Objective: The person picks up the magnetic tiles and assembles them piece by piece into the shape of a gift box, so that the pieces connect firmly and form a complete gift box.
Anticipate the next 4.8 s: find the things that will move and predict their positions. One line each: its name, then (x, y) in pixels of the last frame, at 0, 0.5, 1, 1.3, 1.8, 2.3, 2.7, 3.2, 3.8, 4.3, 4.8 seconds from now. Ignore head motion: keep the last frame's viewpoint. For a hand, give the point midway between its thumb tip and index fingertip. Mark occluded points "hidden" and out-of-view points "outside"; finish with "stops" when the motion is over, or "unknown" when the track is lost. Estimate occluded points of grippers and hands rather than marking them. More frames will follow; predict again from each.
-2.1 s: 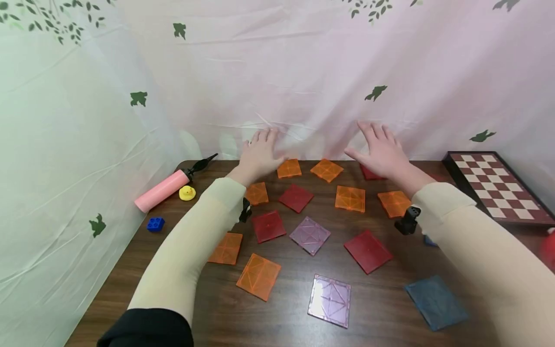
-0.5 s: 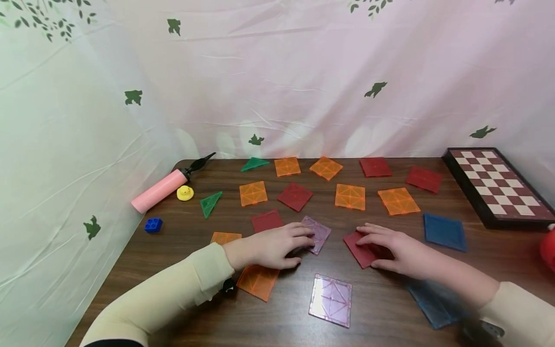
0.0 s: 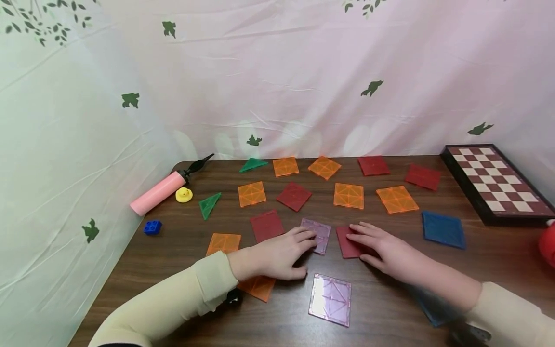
red square magnetic tile: (352, 241) (346, 239) (348, 238) (348, 238) (348, 238) (348, 238) (348, 238) (348, 238) (342, 235) stops
orange square magnetic tile: (349, 196) (349, 196) (349, 196) (347, 195) (343, 206) stops
red square magnetic tile: (293, 197) (293, 197) (293, 197) (293, 197) (293, 197) (293, 197) (296, 196) (301, 200) (310, 206) stops
left hand: (317, 257) (325, 258) (330, 258) (332, 260) (332, 260) (324, 243) (294, 202) (301, 212) (307, 225) (325, 234) (331, 237)
right hand: (358, 249) (351, 247) (353, 225) (354, 206) (349, 222) (348, 235) (347, 236) unknown

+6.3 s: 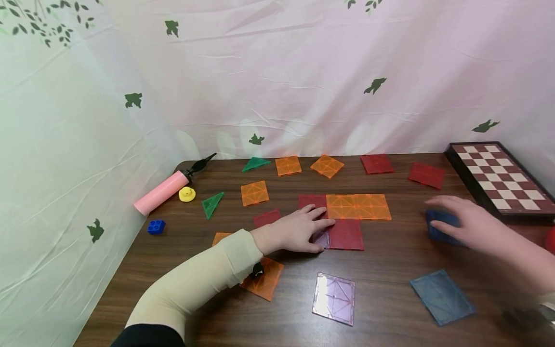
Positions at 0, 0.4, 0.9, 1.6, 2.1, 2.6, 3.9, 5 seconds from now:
blue square magnetic tile: (442, 227) (437, 231) (397, 240) (377, 234) stops
red square magnetic tile: (268, 219) (268, 219) (268, 219) (268, 219) (272, 223) (277, 232) (282, 232) (286, 234)
orange square magnetic tile: (255, 193) (255, 193) (255, 193) (255, 193) (255, 193) (255, 193) (272, 196) (284, 203)
right hand: (433, 215) (442, 241) (404, 250) (382, 241) (369, 237) (368, 237) (368, 236) (369, 209)

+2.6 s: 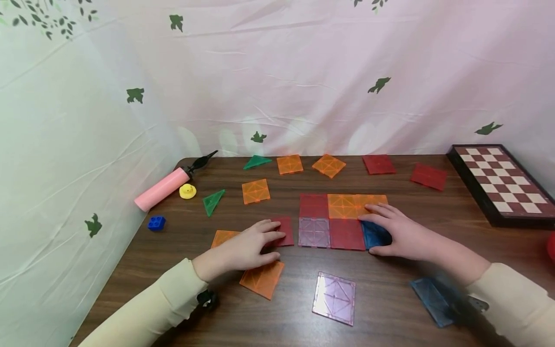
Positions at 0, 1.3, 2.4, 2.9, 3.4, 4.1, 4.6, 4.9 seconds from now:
orange square magnetic tile: (256, 191) (273, 195) (286, 202) stops
orange square magnetic tile: (329, 166) (329, 166) (329, 166) (329, 166) (328, 165) (339, 174) (341, 183) (345, 182)
left hand: (286, 248) (279, 205) (302, 232) stops
right hand: (369, 237) (369, 236) (371, 209) (378, 172) (347, 171) (349, 186) (348, 195) (333, 184)

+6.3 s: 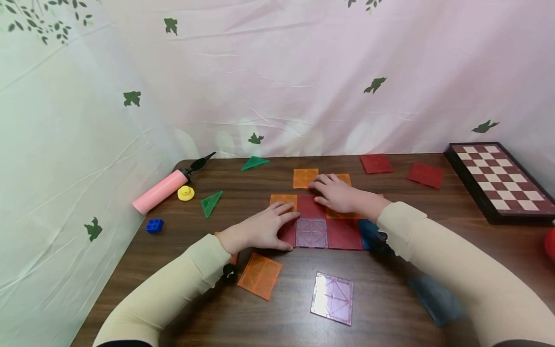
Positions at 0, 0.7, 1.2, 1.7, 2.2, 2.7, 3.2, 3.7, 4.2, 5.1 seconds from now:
purple square magnetic tile: (332, 298) (332, 298) (332, 298) (336, 300) (345, 277) (350, 269) stops
orange square magnetic tile: (259, 276) (259, 276) (259, 276) (259, 276) (259, 276) (259, 276) (268, 282) (279, 278) (309, 272) (323, 272)
left hand: (300, 232) (300, 233) (304, 238) (334, 314) (347, 302) (349, 292) (278, 279) (276, 294) (309, 292) (340, 269)
right hand: (316, 193) (335, 212) (369, 234) stops

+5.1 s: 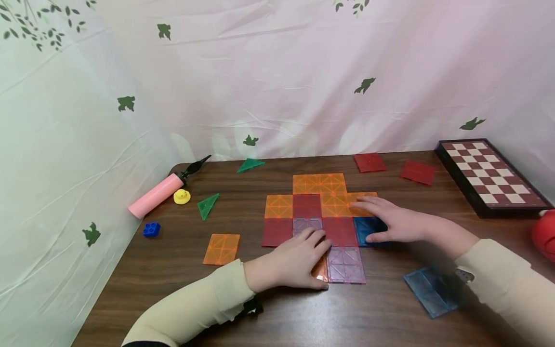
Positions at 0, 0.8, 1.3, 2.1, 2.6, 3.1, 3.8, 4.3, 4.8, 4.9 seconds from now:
orange square magnetic tile: (363, 201) (364, 203) (364, 199) (354, 195) stops
blue square magnetic tile: (370, 230) (373, 231) (372, 227) (362, 223) stops
red square magnetic tile: (277, 231) (277, 231) (277, 231) (277, 231) (277, 231) (277, 231) (277, 231) (278, 227) (288, 225) (288, 225)
orange square magnetic tile: (278, 206) (278, 206) (278, 206) (278, 206) (278, 206) (278, 206) (278, 206) (280, 200) (289, 195) (289, 195)
purple square magnetic tile: (346, 265) (346, 265) (346, 261) (347, 243) stops
orange square magnetic tile: (319, 269) (323, 272) (320, 263) hidden hidden (308, 240) stops
left hand: (335, 266) (337, 266) (339, 261) (341, 245) (341, 242) (284, 197) (267, 205) (276, 205) (292, 207) (293, 208)
right hand: (365, 223) (383, 206) (384, 196) (364, 198) stops

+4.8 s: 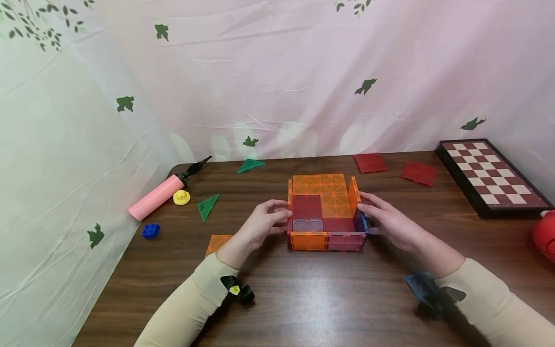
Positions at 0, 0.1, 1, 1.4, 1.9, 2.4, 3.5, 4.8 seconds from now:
purple square magnetic tile: (308, 227) (308, 227) (308, 227) (303, 220) (294, 209) (296, 206) stops
red square magnetic tile: (339, 227) (339, 227) (339, 227) (331, 229) (306, 228) (300, 228) stops
orange square magnetic tile: (336, 205) (336, 205) (336, 206) (337, 208) (329, 215) (330, 221) stops
red square magnetic tile: (307, 206) (307, 206) (307, 207) (310, 200) (316, 198) (324, 202) stops
orange square magnetic tile: (354, 196) (354, 196) (354, 197) (356, 200) (345, 224) (337, 236) stops
blue square magnetic tile: (361, 223) (361, 223) (361, 223) (349, 231) (314, 240) (303, 242) stops
red square magnetic tile: (290, 227) (290, 227) (291, 223) (284, 209) (285, 190) (292, 187) stops
orange square magnetic tile: (290, 196) (290, 196) (290, 196) (294, 186) (307, 179) (319, 182) (323, 183) (323, 183)
orange square magnetic tile: (332, 183) (332, 183) (333, 184) (344, 187) (352, 203) (362, 222) (364, 227) (350, 216)
orange square magnetic tile: (306, 184) (306, 184) (307, 185) (317, 181) (337, 187) (349, 198) (354, 199) (342, 190)
purple square magnetic tile: (346, 242) (346, 242) (346, 242) (328, 242) (291, 234) (283, 229) (282, 223) (282, 223)
orange square magnetic tile: (309, 241) (309, 241) (310, 241) (295, 231) (277, 208) (279, 199) stops
left hand: (293, 208) (294, 209) (295, 225) (285, 214) (275, 191) (281, 192) (285, 207) (287, 207)
right hand: (364, 199) (364, 199) (361, 181) (370, 188) (370, 215) (374, 211) (378, 198) (363, 178)

